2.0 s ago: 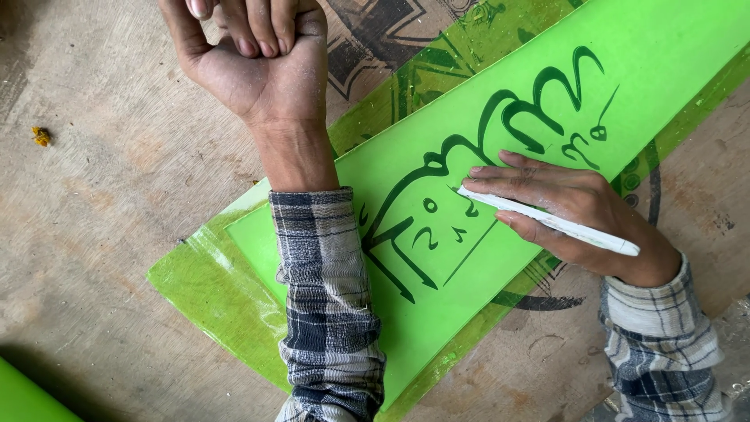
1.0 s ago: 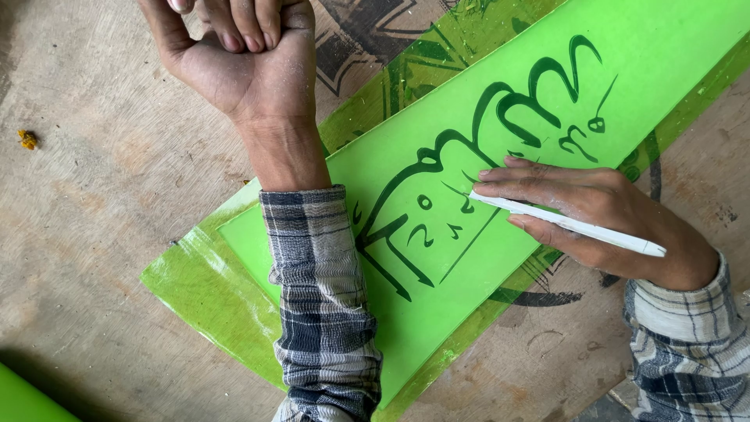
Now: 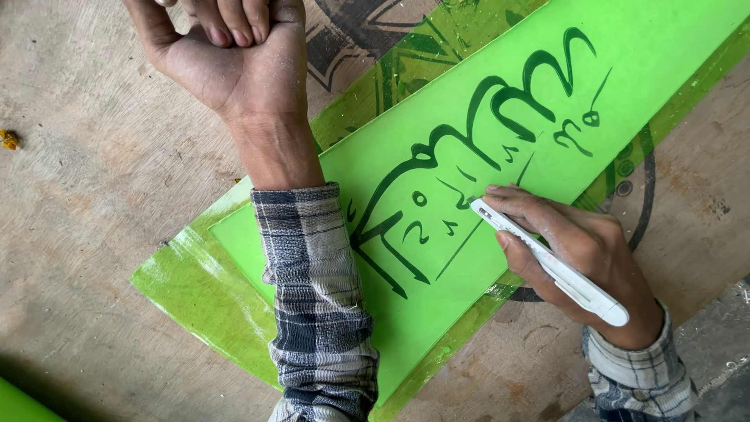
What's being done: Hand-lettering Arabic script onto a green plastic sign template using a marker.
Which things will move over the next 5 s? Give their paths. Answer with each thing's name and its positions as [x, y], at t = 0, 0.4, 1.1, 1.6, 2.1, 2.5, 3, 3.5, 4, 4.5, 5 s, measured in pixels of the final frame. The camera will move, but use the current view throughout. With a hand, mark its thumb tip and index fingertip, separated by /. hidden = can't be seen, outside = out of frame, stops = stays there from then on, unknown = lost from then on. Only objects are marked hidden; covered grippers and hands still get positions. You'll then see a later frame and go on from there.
white craft knife: [550, 261] [547, 264] [565, 248] [577, 234] [566, 254] [567, 256] [558, 267] [543, 278] [536, 283] [557, 263] [559, 264]
left hand: outside/[180, 27] outside/[202, 44] outside/[204, 44] outside/[195, 37] outside/[200, 35] outside/[192, 28] outside/[191, 29] outside/[188, 25] outside/[190, 26] outside/[199, 30] outside/[186, 21]
right hand: [501, 235]/[495, 196] [500, 234]/[497, 196] [514, 239]/[497, 201] [525, 242]/[487, 209] [520, 238]/[508, 194] [521, 238]/[506, 199] [514, 245]/[505, 204] [505, 247]/[503, 207] [496, 247]/[502, 210] [516, 235]/[508, 197] [515, 238]/[504, 201]

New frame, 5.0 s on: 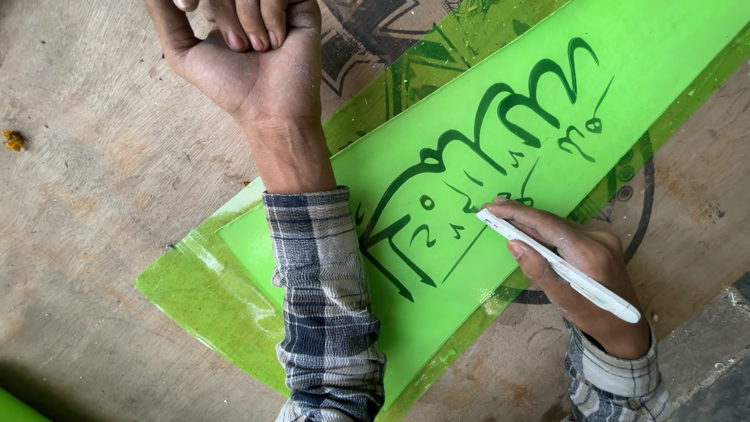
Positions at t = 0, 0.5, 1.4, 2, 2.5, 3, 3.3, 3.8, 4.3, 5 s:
white craft knife: [558, 265] [556, 267] [577, 235] [524, 240] [522, 250] [524, 252] [533, 249] [550, 237] [562, 229] [522, 275]
left hand: outside/[192, 24] outside/[192, 25] outside/[191, 18] outside/[252, 57] [210, 17]/[255, 79] [198, 22]/[245, 86] [199, 23]/[243, 79] [198, 24]/[241, 79] [197, 27]/[240, 83] [204, 19]/[246, 77]
right hand: [515, 239]/[504, 203] [515, 240]/[506, 201] [527, 241]/[489, 210] [478, 236]/[466, 203] [477, 238]/[464, 210] [479, 244]/[464, 213] [487, 240]/[466, 214] [500, 239]/[472, 216] [515, 240]/[477, 219] [482, 252]/[471, 217]

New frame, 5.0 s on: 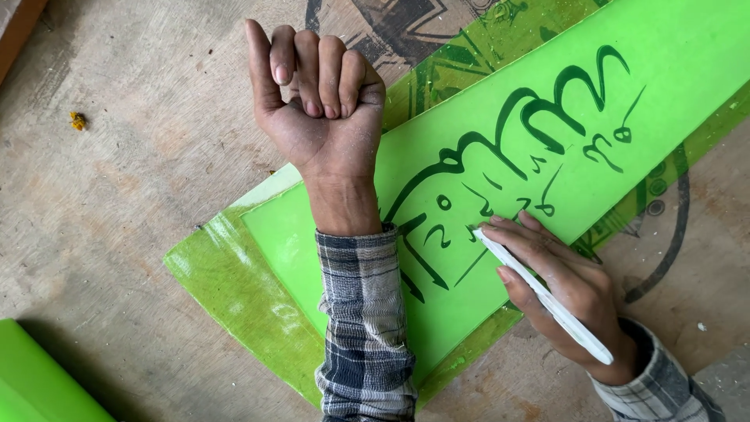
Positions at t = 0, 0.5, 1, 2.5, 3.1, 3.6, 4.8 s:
white craft knife: [544, 295] [538, 295] [534, 298] [517, 319] [557, 297] [543, 302] [573, 279]
right hand: [502, 268]/[493, 231] [500, 264]/[493, 228] [496, 269]/[484, 231] [482, 281]/[491, 247] [514, 269]/[518, 231] [499, 278]/[485, 239] [527, 281]/[489, 241]

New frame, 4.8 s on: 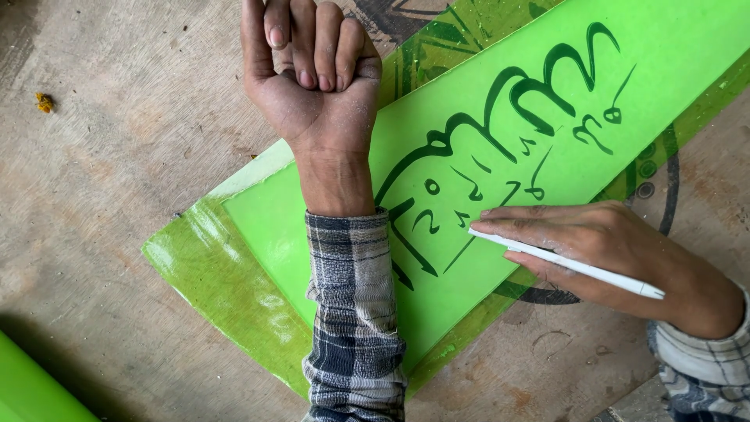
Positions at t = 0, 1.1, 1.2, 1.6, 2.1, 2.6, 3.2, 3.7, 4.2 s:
white craft knife: [566, 263] [555, 273] [552, 273] [553, 271] [550, 279] [549, 289] [541, 299] [538, 302] [570, 238]
right hand: [521, 266]/[482, 227] [510, 255]/[490, 216] [508, 253]/[490, 215] [505, 252]/[490, 214] [505, 250]/[489, 214] [506, 258]/[493, 219] [503, 262]/[502, 226] [503, 258]/[504, 225] [513, 238]/[492, 201]

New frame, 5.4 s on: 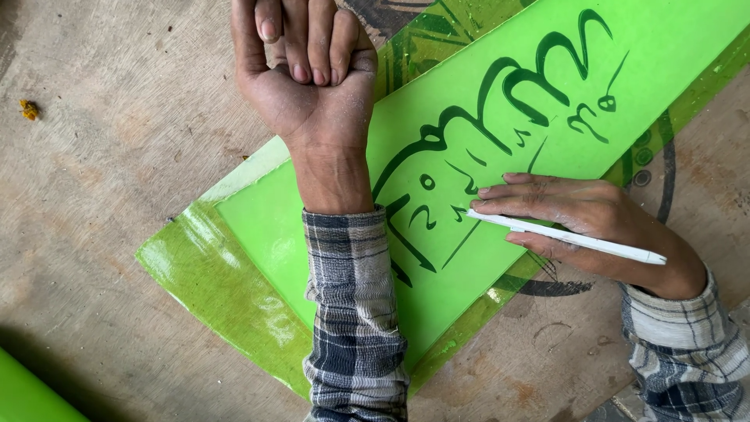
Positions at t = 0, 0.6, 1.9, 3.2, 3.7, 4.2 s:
white craft knife: [567, 237] [568, 237] [582, 221] [548, 271] [555, 274] [703, 224]
right hand: [512, 242]/[486, 212] [512, 243]/[485, 212] [529, 238]/[489, 222] [504, 246]/[491, 212] [508, 248]/[494, 214] [685, 204]/[651, 173]

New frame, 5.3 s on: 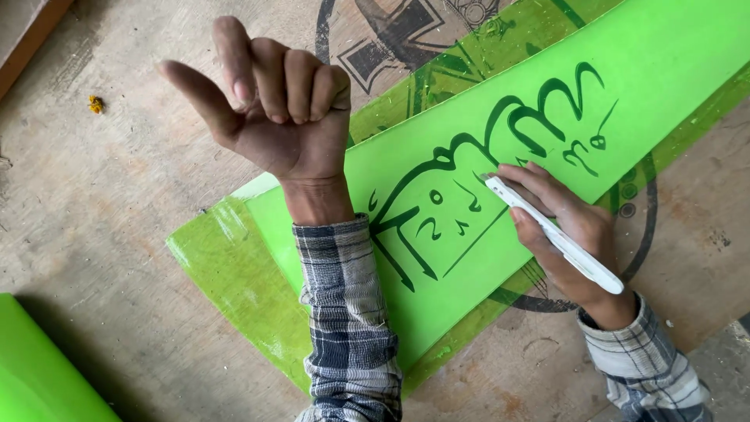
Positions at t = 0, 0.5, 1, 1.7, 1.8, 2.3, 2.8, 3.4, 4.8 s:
white craft knife: [554, 233] [530, 228] [545, 224] [572, 215] [577, 212] [603, 195] [543, 218] [543, 220] [552, 250]
left hand: [157, 79]/[241, 101] [179, 50]/[262, 92] [182, 42]/[259, 89] [189, 40]/[251, 87] [189, 39]/[249, 86] [195, 38]/[252, 84] [197, 33]/[252, 83] unknown
right hand: [517, 205]/[510, 170] [493, 200]/[488, 164] [503, 200]/[493, 167] [528, 212]/[500, 182] [532, 212]/[502, 182] [542, 207]/[510, 183] [504, 197]/[496, 162] [503, 201]/[492, 167] [509, 222]/[505, 191]

